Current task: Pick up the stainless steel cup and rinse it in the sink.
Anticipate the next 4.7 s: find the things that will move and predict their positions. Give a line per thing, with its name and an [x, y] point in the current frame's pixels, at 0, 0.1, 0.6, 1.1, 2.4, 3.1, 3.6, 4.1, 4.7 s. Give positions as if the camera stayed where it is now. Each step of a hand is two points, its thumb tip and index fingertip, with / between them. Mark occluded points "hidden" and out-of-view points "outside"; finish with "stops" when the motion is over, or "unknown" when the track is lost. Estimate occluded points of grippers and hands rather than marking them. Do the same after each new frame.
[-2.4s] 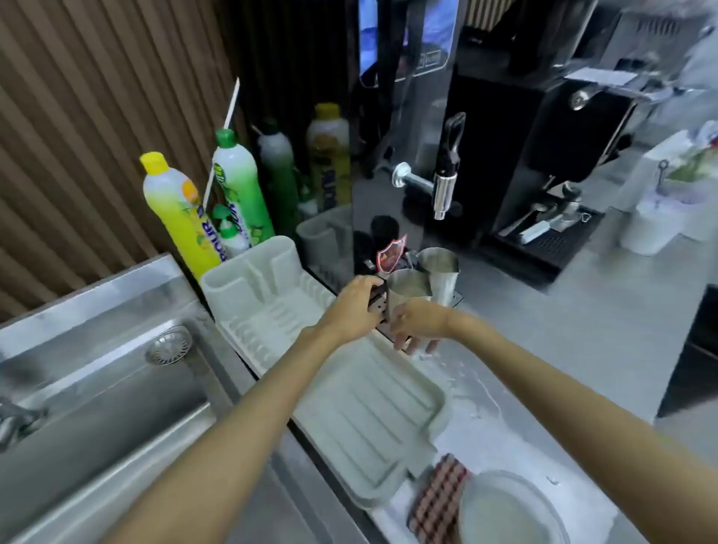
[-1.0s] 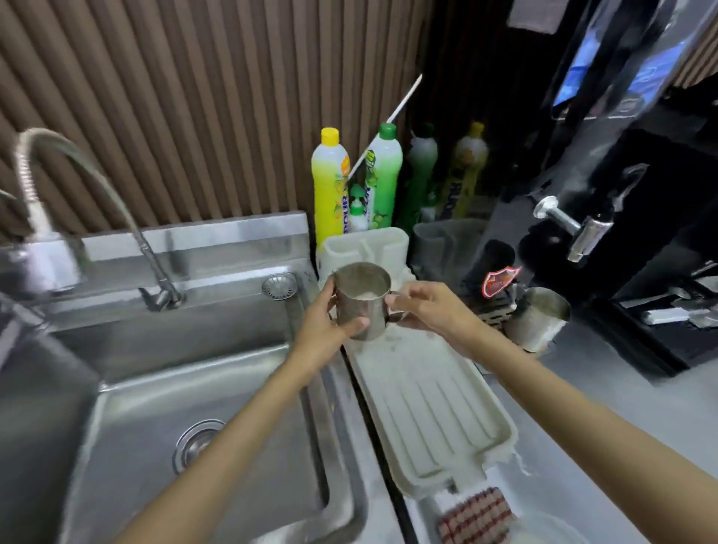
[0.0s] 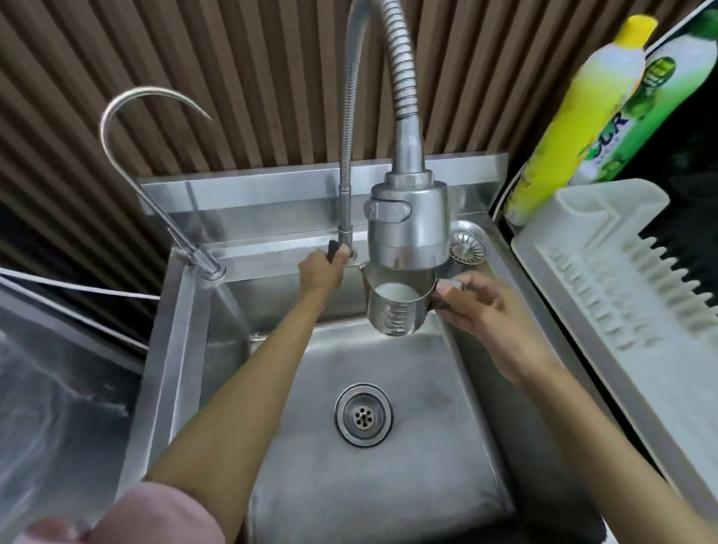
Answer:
stainless steel cup: [398, 299] [397, 306] [398, 316] [396, 318] [385, 307] [381, 309] [382, 302] [400, 314] [396, 300]
metal faucet lever: [334, 249] [325, 253] [323, 256] [321, 255] [326, 271] stops
left hand: [343, 253]/[335, 262] [332, 253]/[333, 264] [326, 281]/[334, 272] [325, 257]/[330, 273] [404, 345]/[366, 275] [416, 340]/[342, 261] [415, 343]/[354, 266] [441, 345]/[386, 301] [441, 332]/[377, 281]
right hand: [438, 284]/[438, 291] [437, 293]/[436, 299] [440, 307]/[445, 317] [438, 310]/[445, 325] [428, 314]/[446, 331] [420, 317]/[426, 335] [423, 319]/[442, 333] [441, 310]/[455, 322] [449, 298]/[462, 317]

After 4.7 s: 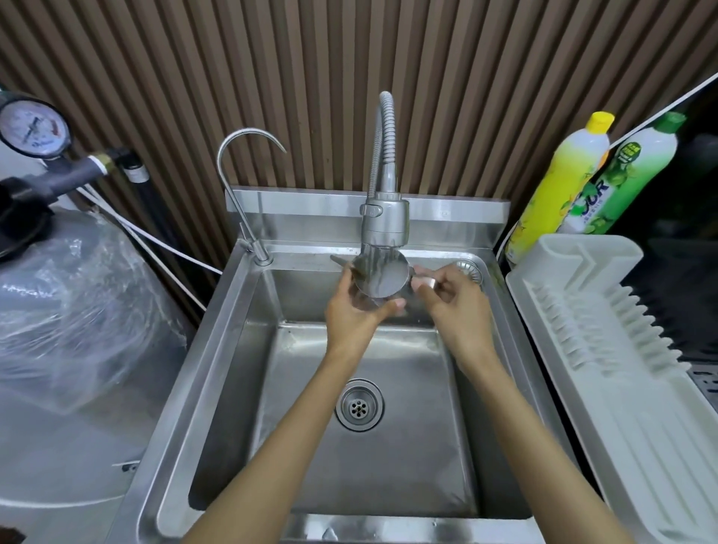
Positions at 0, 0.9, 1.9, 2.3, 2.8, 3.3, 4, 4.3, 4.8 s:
stainless steel cup: [380, 278] [370, 284] [375, 304] [373, 313] [377, 275] [379, 268] [378, 274] [386, 326] [365, 300]
left hand: [408, 306]/[374, 269] [390, 309]/[350, 262] [376, 350]/[363, 309] [387, 318]/[354, 279] [381, 300]/[354, 236] [399, 295]/[372, 246] [396, 299]/[359, 242] [407, 309]/[371, 305] [391, 303]/[341, 267]
right hand: [414, 279]/[419, 292] [398, 297]/[405, 307] [394, 300]/[397, 298] [402, 302]/[410, 313] [400, 286]/[408, 293] [408, 279]/[417, 287] [403, 290]/[416, 300] [409, 295]/[423, 307] [394, 295]/[396, 307]

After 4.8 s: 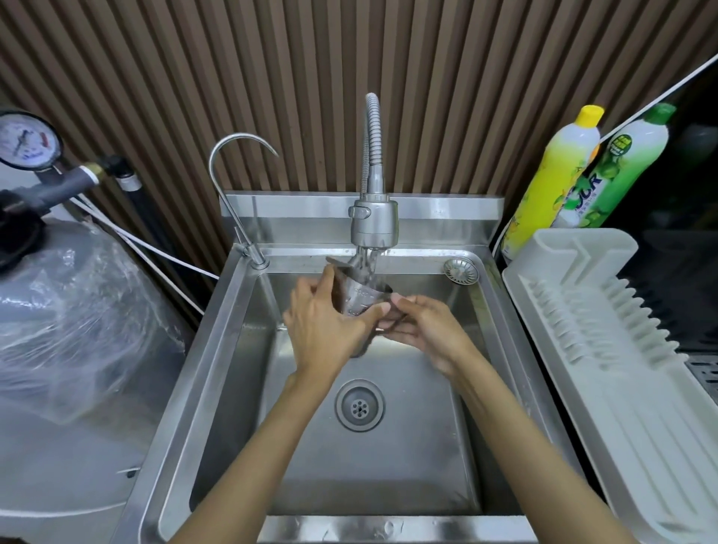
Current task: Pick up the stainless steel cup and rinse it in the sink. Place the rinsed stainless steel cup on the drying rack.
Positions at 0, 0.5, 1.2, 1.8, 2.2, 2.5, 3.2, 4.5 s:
stainless steel cup: [359, 301] [377, 278] [376, 303] [362, 289] [386, 304] [374, 320] [436, 311] [617, 319]
left hand: [385, 304]/[335, 268] [395, 297]/[349, 242] [397, 312]/[349, 272] [370, 308]/[350, 264] [341, 306]/[366, 311] [376, 315]/[382, 323] [429, 330]/[430, 291] outside
right hand: [388, 295]/[390, 308] [401, 292]/[407, 300] [401, 305]/[406, 318] [389, 299]/[397, 309] [391, 309]/[373, 300] [398, 349]/[381, 341] [421, 308]/[449, 278] outside

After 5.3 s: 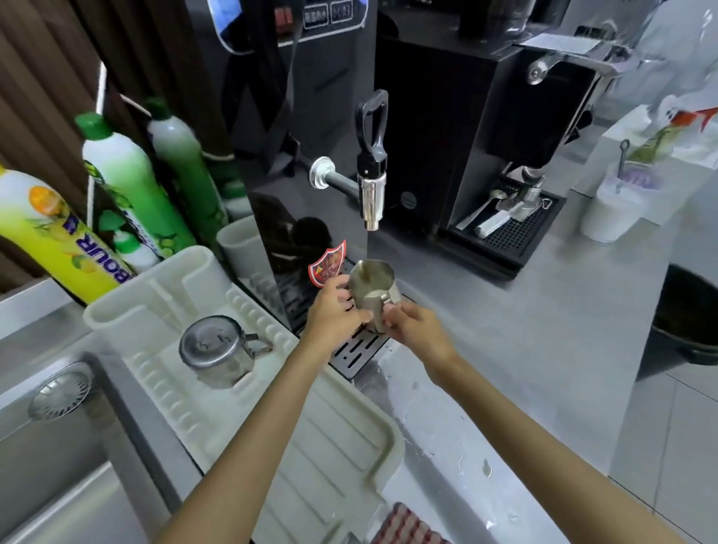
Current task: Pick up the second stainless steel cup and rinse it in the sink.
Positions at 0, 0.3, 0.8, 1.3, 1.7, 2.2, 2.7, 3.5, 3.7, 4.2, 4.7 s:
stainless steel cup: [374, 292] [251, 342] outside hidden hidden hidden hidden hidden hidden hidden hidden
left hand: [373, 313]/[353, 276] [330, 355]/[301, 300] outside outside outside outside outside outside outside outside outside
right hand: [382, 310]/[386, 335] [340, 320]/[356, 343] outside outside outside outside outside outside outside outside outside

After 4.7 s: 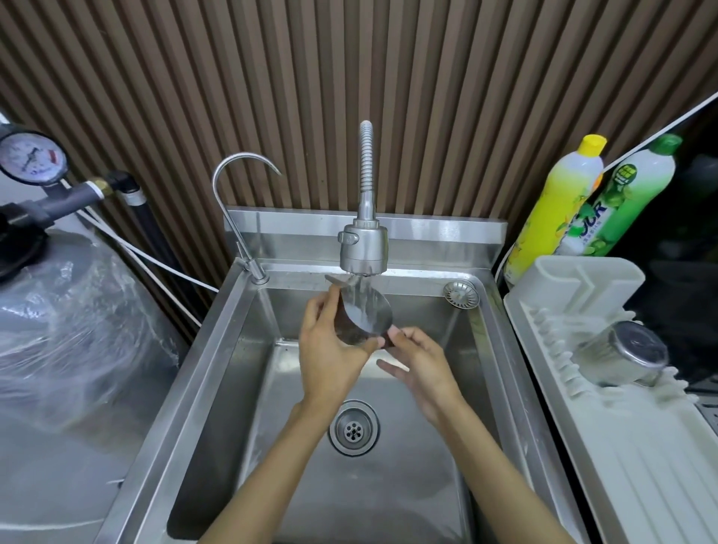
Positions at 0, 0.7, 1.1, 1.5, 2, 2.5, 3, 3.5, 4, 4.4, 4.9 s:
stainless steel cup: [363, 314] [354, 322] [358, 311] [373, 317] [365, 309] [361, 298] [359, 293] [373, 319] [374, 342] [357, 323] [360, 314]
left hand: [391, 336]/[342, 282] [325, 355]/[338, 331] [336, 354]/[354, 338] [328, 360]/[343, 316] [387, 342]/[360, 292] [385, 326]/[354, 276] [385, 320]/[355, 277] [384, 336]/[373, 310] [382, 333]/[365, 327] [388, 333]/[344, 293] [391, 332]/[347, 282]
right hand: [386, 330]/[390, 342] [364, 314]/[367, 312] [375, 332]/[373, 337] [384, 324]/[390, 325] [395, 321]/[408, 331] [390, 305]/[403, 314] [392, 296]/[402, 305] [395, 308]/[398, 314] [386, 313]/[398, 329] [386, 322]/[391, 333] [390, 320]/[395, 331]

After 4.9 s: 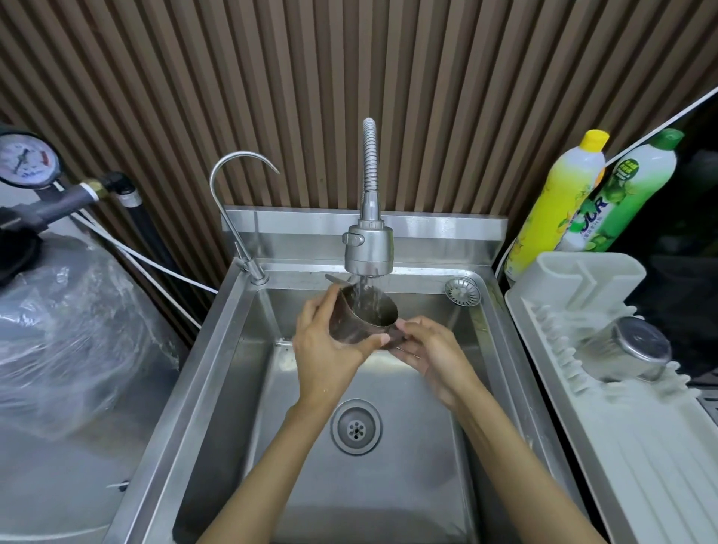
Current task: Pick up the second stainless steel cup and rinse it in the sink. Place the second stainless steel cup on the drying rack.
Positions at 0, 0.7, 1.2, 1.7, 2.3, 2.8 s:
stainless steel cup: [365, 315] [367, 315] [382, 296] [371, 341] [367, 329] [543, 332]
left hand: [396, 334]/[351, 284] [398, 338]/[351, 285] [402, 323]/[360, 269] [334, 364]/[351, 342] [381, 328]/[367, 320] [514, 345]/[525, 300]
right hand: [394, 321]/[400, 332] [395, 324]/[399, 336] [413, 310]/[425, 320] [387, 323]/[381, 317] [373, 345]/[384, 295] [535, 341]/[559, 299]

